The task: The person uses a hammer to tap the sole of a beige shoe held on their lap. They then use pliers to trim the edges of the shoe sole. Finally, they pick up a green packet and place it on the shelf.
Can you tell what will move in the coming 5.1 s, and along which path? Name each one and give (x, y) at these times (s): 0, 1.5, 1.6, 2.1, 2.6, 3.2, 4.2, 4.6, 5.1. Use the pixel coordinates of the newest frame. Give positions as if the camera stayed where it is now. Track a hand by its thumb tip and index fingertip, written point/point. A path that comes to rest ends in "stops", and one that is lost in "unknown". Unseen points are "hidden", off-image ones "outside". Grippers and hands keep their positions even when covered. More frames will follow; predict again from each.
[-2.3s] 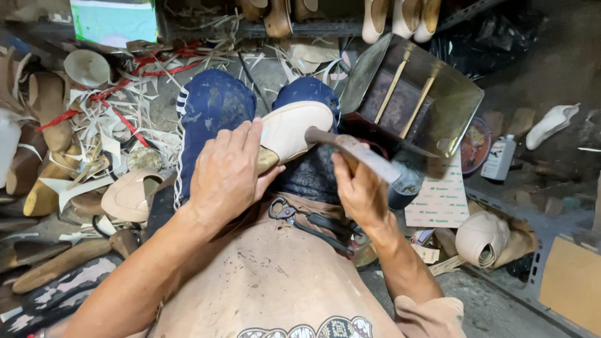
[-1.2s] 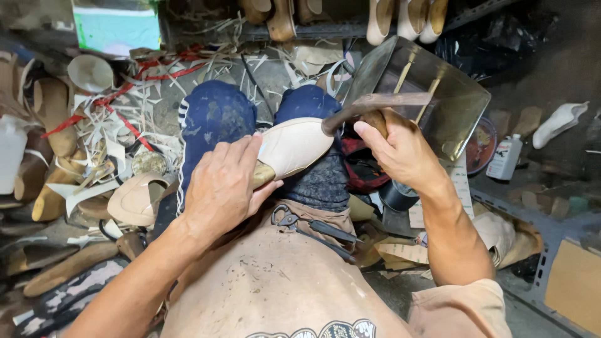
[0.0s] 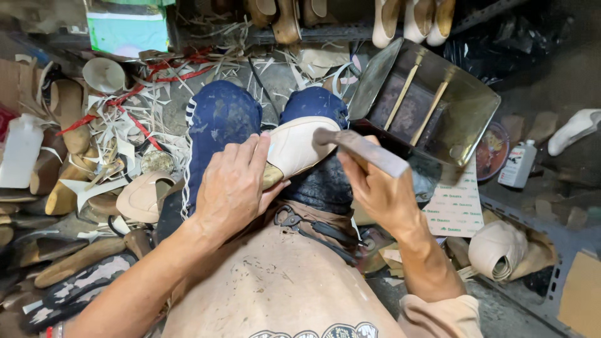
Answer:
beige shoe on wooden last: (289, 150) (285, 145) (283, 140) (269, 151) (203, 134) (237, 168) (258, 158) (261, 155) (261, 151)
hammer with wooden handle: (362, 155) (372, 190) (351, 172) outside outside outside stops
black metal pincer pliers: (312, 228) (312, 228) (312, 228) (312, 228) (312, 228) (312, 228) (311, 219) (342, 222) (336, 194)
left hand: (286, 182)/(268, 135) (281, 176)/(264, 132) (281, 175)/(261, 128) (300, 217)/(301, 209) (157, 113)/(204, 77) (198, 150)/(243, 126) (218, 137)/(274, 123) (224, 134)/(276, 125) (236, 132)/(271, 126)
right hand: (342, 147)/(347, 146) (355, 184)/(355, 184) (330, 163)/(341, 165) (399, 2)/outside outside (267, 212)/(280, 158) (326, 224)/(337, 216) (376, 225)/(333, 212) (335, 198)/(327, 196)

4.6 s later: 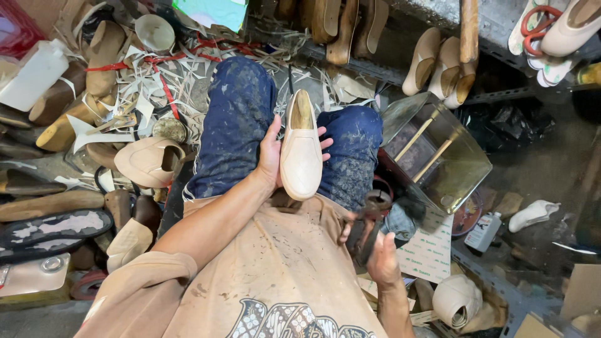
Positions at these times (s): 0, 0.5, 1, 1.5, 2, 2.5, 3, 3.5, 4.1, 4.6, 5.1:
beige shoe on wooden last: (301, 146) (297, 145) (299, 147) (301, 148) (301, 149) (313, 130) (304, 136) (305, 139) (321, 116) (302, 111) (303, 115)
black metal pincer pliers: (366, 223) (356, 202) (357, 206) (356, 204) (362, 209) (354, 207) (353, 203) stops
left hand: (277, 117)/(321, 125) (283, 120)/(310, 126) (285, 120)/(313, 126) (284, 117)/(319, 122) (279, 115)/(322, 122) (281, 131)/(295, 96) (265, 113)/(328, 117) (267, 114)/(330, 124) (267, 98)/(286, 51) (284, 72)/(315, 78) (286, 76)/(318, 85)
right hand: (392, 235)/(348, 217) (349, 207)/(340, 204) (374, 203)/(341, 202) (373, 202)/(341, 200) (377, 205)/(344, 199) (366, 205)/(338, 204) (368, 198)/(337, 202) (367, 196)/(336, 201) (367, 197)/(338, 201) stops

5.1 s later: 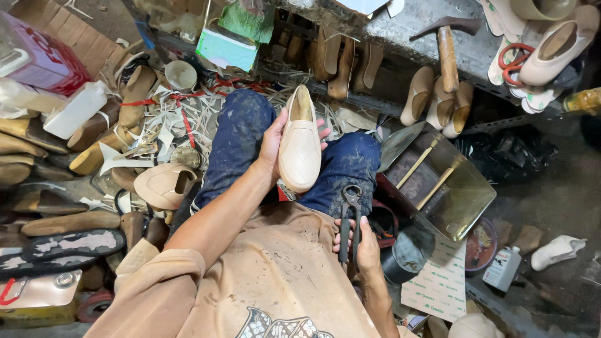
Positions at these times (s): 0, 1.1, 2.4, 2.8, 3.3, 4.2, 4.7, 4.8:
beige shoe on wooden last: (300, 141) (321, 199) (322, 170) (339, 164) (342, 171) (338, 172) (351, 176) (352, 176)
black metal pincer pliers: (350, 221) (378, 217) (366, 206) (360, 184) (376, 194) (361, 200) (383, 208) (384, 209)
left hand: (284, 107)/(314, 116) (288, 232)/(293, 206) (337, 173)/(328, 137) (334, 161)/(346, 140) (344, 188)/(350, 149) (333, 177)/(344, 147) (347, 189)/(356, 156) (348, 189)/(357, 156)
right hand: (364, 218)/(338, 222) (373, 222)/(361, 214) (365, 216)/(368, 224) (363, 193)/(351, 203) (386, 206)/(387, 215) (362, 209)/(344, 210) (385, 215)/(376, 227) (386, 219)/(387, 235)

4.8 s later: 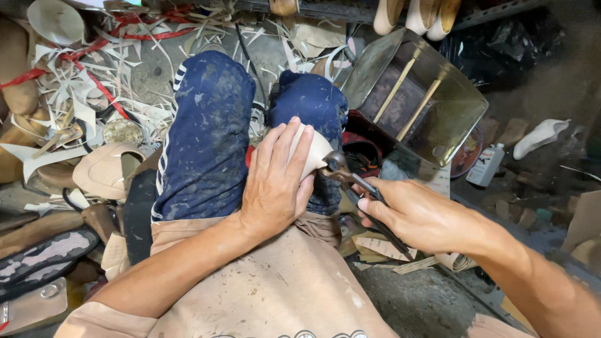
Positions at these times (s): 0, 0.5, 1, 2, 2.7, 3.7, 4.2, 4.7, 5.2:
beige shoe on wooden last: (312, 155) (301, 154) (304, 153) (298, 154) (299, 152) (302, 159) (303, 155) (304, 160) (303, 161)
black metal pincer pliers: (357, 186) (341, 187) (337, 177) (335, 181) (335, 181) (332, 191) (334, 185) (324, 195) (322, 196)
right hand: (361, 202)/(364, 216) (344, 201)/(330, 189) (370, 194)/(356, 167) (353, 206)/(346, 182) (352, 206)/(345, 180) (347, 212)/(342, 190) (344, 200)/(336, 194) (331, 213)/(332, 200) (318, 204)/(326, 234)

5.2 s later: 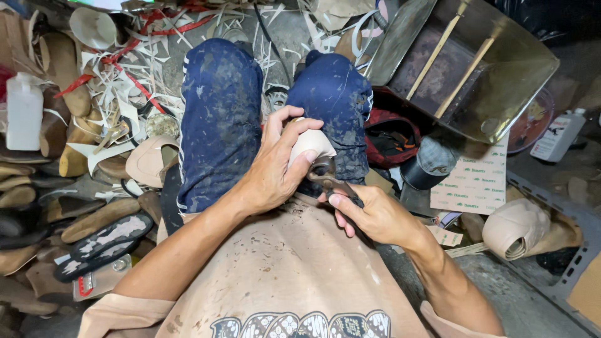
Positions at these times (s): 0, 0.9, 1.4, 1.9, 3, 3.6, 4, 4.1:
beige shoe on wooden last: (308, 150) (300, 147) (307, 145) (309, 147) (297, 147) (292, 139) (287, 141) (286, 144)
hammer with wooden handle: hidden hidden hidden hidden outside (375, 72) (347, 134) (330, 128)
black metal pincer pliers: (333, 185) (335, 175) (345, 170) (337, 186) (315, 198) stops
left hand: (312, 153)/(321, 122) (302, 144)/(313, 117) (310, 148)/(323, 124) (314, 154)/(323, 130) (314, 145)/(316, 120) (319, 142)/(255, 87) (315, 143)/(241, 88) (308, 144)/(241, 83)
right hand: (326, 195)/(336, 226) (336, 186)/(327, 194) (355, 184)/(358, 198) (346, 204)/(346, 188) (362, 113)/(352, 91) (366, 96)/(359, 83) (332, 147)/(333, 140) (325, 142)/(339, 146)

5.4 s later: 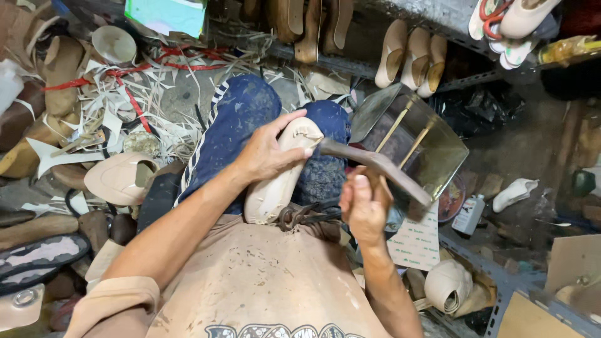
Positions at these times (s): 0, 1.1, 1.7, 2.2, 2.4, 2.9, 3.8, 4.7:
beige shoe on wooden last: (282, 172) (279, 159) (277, 154) (275, 156) (277, 154) (278, 154) (298, 149) (310, 153)
hammer with wooden handle: (374, 171) (372, 175) (392, 168) (367, 182) (378, 164) (392, 160) (412, 193) (427, 161)
left hand: (310, 155)/(307, 112) (299, 172)/(301, 133) (297, 164)/(298, 132) (298, 176)/(286, 131) (300, 174)/(285, 131) (299, 173)/(285, 129) (344, 159)/(322, 123) (348, 161)/(337, 117)
right hand: (359, 175)/(345, 178) (352, 174)/(352, 161) (367, 159)/(369, 155) (345, 174)/(352, 171) (352, 154)/(356, 147) (370, 154)/(369, 153) (388, 190)/(373, 201) (403, 164)/(403, 163)

